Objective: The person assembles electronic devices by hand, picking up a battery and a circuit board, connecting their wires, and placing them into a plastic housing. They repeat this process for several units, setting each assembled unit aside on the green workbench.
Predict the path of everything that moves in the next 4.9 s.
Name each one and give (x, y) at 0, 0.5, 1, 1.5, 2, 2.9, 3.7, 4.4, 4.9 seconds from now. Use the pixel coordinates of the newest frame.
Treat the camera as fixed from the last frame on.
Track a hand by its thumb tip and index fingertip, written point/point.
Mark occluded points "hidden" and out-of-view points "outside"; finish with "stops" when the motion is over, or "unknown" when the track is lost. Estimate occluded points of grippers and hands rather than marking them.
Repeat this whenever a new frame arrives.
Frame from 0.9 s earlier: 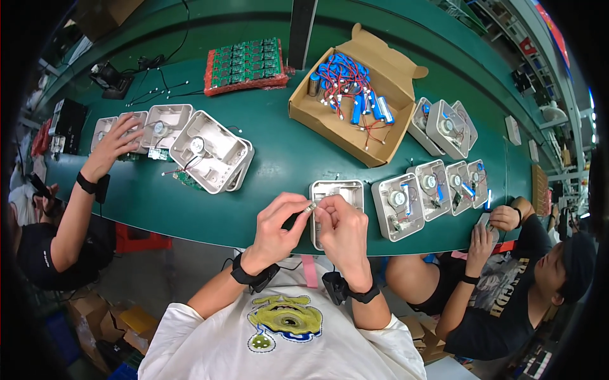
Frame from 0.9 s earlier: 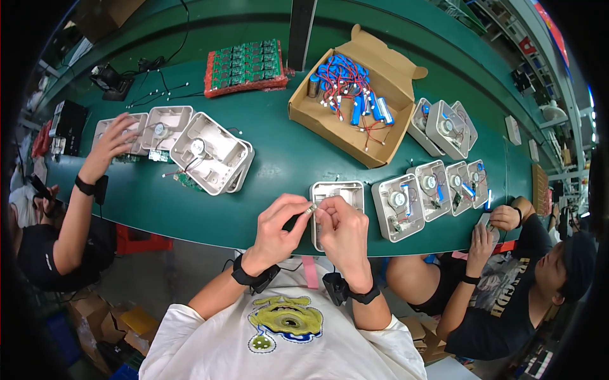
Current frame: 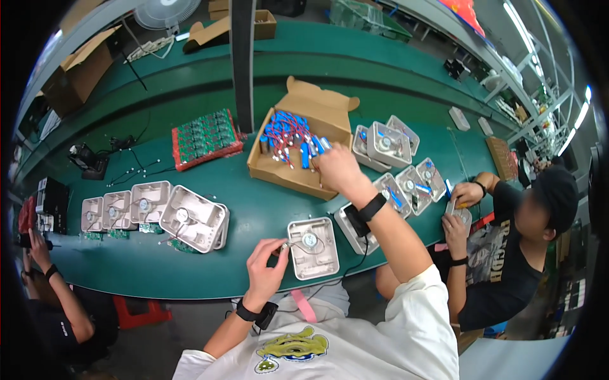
blue battery with wire lead: (319, 146) (323, 163) (326, 243) (320, 231) (319, 234) hidden (316, 226) (318, 227) (327, 230)
right hand: (327, 166)/(328, 163) (341, 152)/(341, 149) (358, 232)/(361, 227) (339, 215)/(336, 210) (331, 218)/(327, 216) (314, 242)/(314, 241) (301, 246)/(305, 246) (302, 247)/(304, 246) (312, 278)/(330, 243)

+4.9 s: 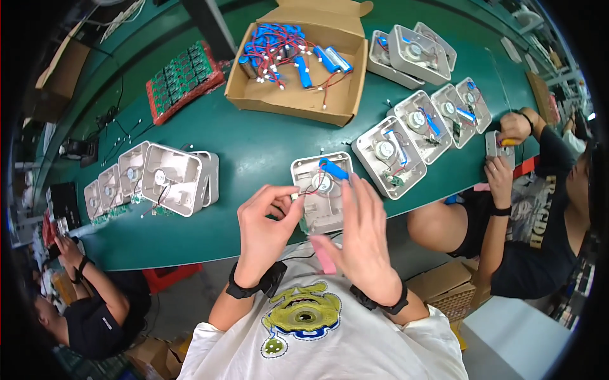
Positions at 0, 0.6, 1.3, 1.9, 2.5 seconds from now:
white plastic housing with speaker: (324, 193) (347, 183) (403, 141) (409, 143) (409, 143)
blue battery with wire lead: (334, 169) (352, 167) (405, 124) (410, 118) (410, 118)
small green circuit board: (297, 197) (339, 214) hidden hidden hidden
stacked pair of white housings: (178, 180) (178, 180) (178, 180) (199, 170) (287, 177)
left hand: (299, 202)/(295, 190) (326, 208)/(327, 191) (241, 217)/(241, 208) (178, 193)/(172, 184) (255, 176)/(254, 158)
right hand: (322, 230)/(341, 185) (335, 215)/(358, 179) (391, 164)/(412, 135) (283, 202)/(286, 156) (289, 190)/(280, 168)

